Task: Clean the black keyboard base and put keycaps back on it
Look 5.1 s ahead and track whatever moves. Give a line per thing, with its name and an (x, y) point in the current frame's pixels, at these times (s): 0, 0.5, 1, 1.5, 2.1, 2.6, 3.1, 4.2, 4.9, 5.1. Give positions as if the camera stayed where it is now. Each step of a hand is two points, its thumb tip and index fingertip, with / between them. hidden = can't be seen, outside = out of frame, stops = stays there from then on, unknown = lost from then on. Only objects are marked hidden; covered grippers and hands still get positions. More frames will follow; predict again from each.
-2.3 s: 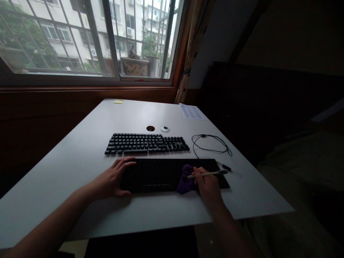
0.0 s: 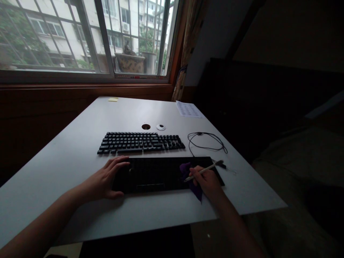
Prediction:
purple cloth: (190, 178) (195, 176) (195, 177) (187, 175) (188, 176) (186, 176) (183, 177) (167, 180) (165, 184) (165, 183)
white-handled cleaning brush: (204, 171) (219, 166) (223, 175) (212, 172) (216, 174) (213, 174) (205, 172) (187, 172) (179, 167) (180, 169)
right hand: (191, 167)/(191, 178) (208, 163)/(206, 173) (206, 170)/(207, 180) (195, 169)/(198, 181) (197, 179)/(197, 179) (194, 178)/(194, 178) (188, 177)/(188, 177) (170, 176)/(171, 179) (167, 167)/(173, 179) (166, 168)/(172, 181)

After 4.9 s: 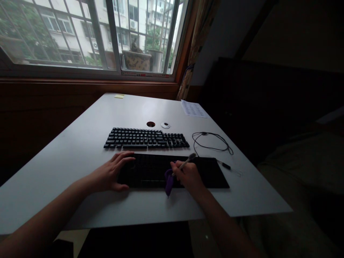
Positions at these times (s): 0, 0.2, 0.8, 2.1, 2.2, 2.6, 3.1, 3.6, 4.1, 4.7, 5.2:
purple cloth: (169, 180) (169, 180) (169, 178) (171, 177) (169, 177) (170, 174) (175, 168) (195, 167) (205, 163) (185, 170) (187, 174)
white-handled cleaning brush: (184, 164) (185, 167) (184, 167) (188, 168) (187, 167) (184, 172) (171, 181) (210, 163) (223, 164) (177, 184) (177, 187)
right hand: (171, 164)/(177, 176) (170, 165)/(176, 178) (171, 165)/(175, 177) (172, 165)/(173, 176) (173, 165)/(175, 176) (183, 166)/(178, 168) (173, 176)/(172, 177) (205, 164)/(206, 166) (211, 163)/(212, 162) (184, 182)/(181, 183) (185, 185)/(182, 186)

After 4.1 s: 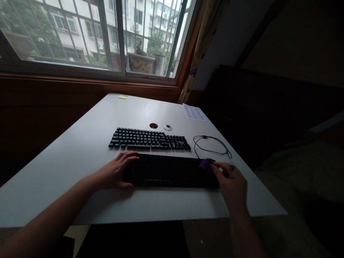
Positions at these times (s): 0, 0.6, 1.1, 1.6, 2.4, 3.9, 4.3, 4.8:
purple cloth: (206, 165) (187, 172) (189, 175) (202, 174) (155, 167) (161, 164) (164, 166) (156, 168)
white-handled cleaning brush: (224, 166) (179, 185) (179, 188) (221, 182) (154, 172) (169, 160) (179, 154) (164, 158)
right hand: (212, 165)/(213, 165) (186, 183)/(183, 184) (186, 186)/(184, 187) (211, 181)/(209, 180) (160, 168)/(157, 168) (164, 160)/(163, 162) (169, 151)/(164, 161) (152, 158)/(155, 166)

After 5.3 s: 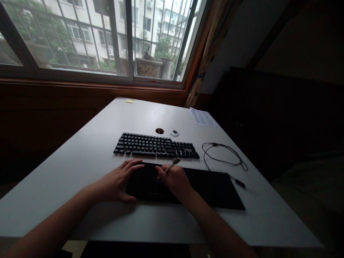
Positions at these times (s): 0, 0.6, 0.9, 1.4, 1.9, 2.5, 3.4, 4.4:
purple cloth: (160, 179) (164, 177) (164, 177) (162, 177) (161, 176) (167, 177) (167, 178) (164, 181)
white-handled cleaning brush: (169, 168) (175, 166) (177, 167) (175, 169) (174, 171) (181, 167) (178, 166) (177, 168)
right hand: (157, 166)/(161, 178) (164, 163)/(166, 175) (164, 165)/(166, 176) (161, 166)/(164, 176) (161, 166)/(164, 176) (168, 164)/(170, 175) (167, 163)/(171, 176) (163, 167)/(167, 179)

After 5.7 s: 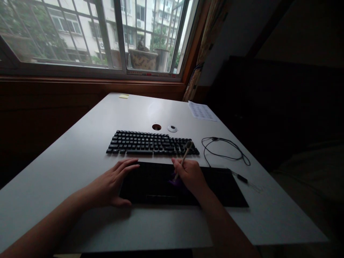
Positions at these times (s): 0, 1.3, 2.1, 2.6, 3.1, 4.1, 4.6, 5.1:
white-handled cleaning brush: (183, 161) (183, 162) (179, 166) (180, 166) (182, 168) (166, 170) (165, 172) (163, 167)
left hand: (131, 203)/(140, 166) (133, 182)/(137, 161) (133, 199)/(139, 163) (130, 204)/(139, 165) stops
right hand: (173, 159)/(177, 174) (173, 158)/(177, 173) (164, 167)/(169, 176) (166, 169)/(172, 180) (165, 170)/(170, 177) (156, 177)/(171, 187) (155, 181)/(170, 189) (151, 183)/(164, 188)

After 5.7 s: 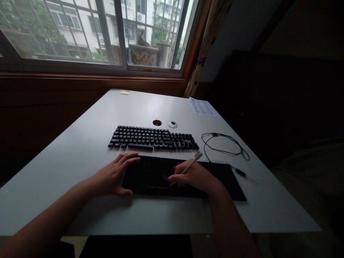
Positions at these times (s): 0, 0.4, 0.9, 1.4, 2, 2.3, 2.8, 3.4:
purple cloth: (168, 178) (165, 180) (162, 181) (159, 183) (160, 182) (161, 180) (160, 180) (152, 178)
white-handled cleaning brush: (186, 169) (178, 168) (172, 168) (175, 168) (175, 166) (174, 163) (174, 166) (162, 163)
right hand: (168, 179)/(176, 183) (162, 176)/(171, 184) (159, 173)/(171, 183) (157, 176)/(169, 184) (158, 174)/(169, 182) (159, 167)/(168, 177) (157, 171)/(165, 178) (147, 170)/(153, 173)

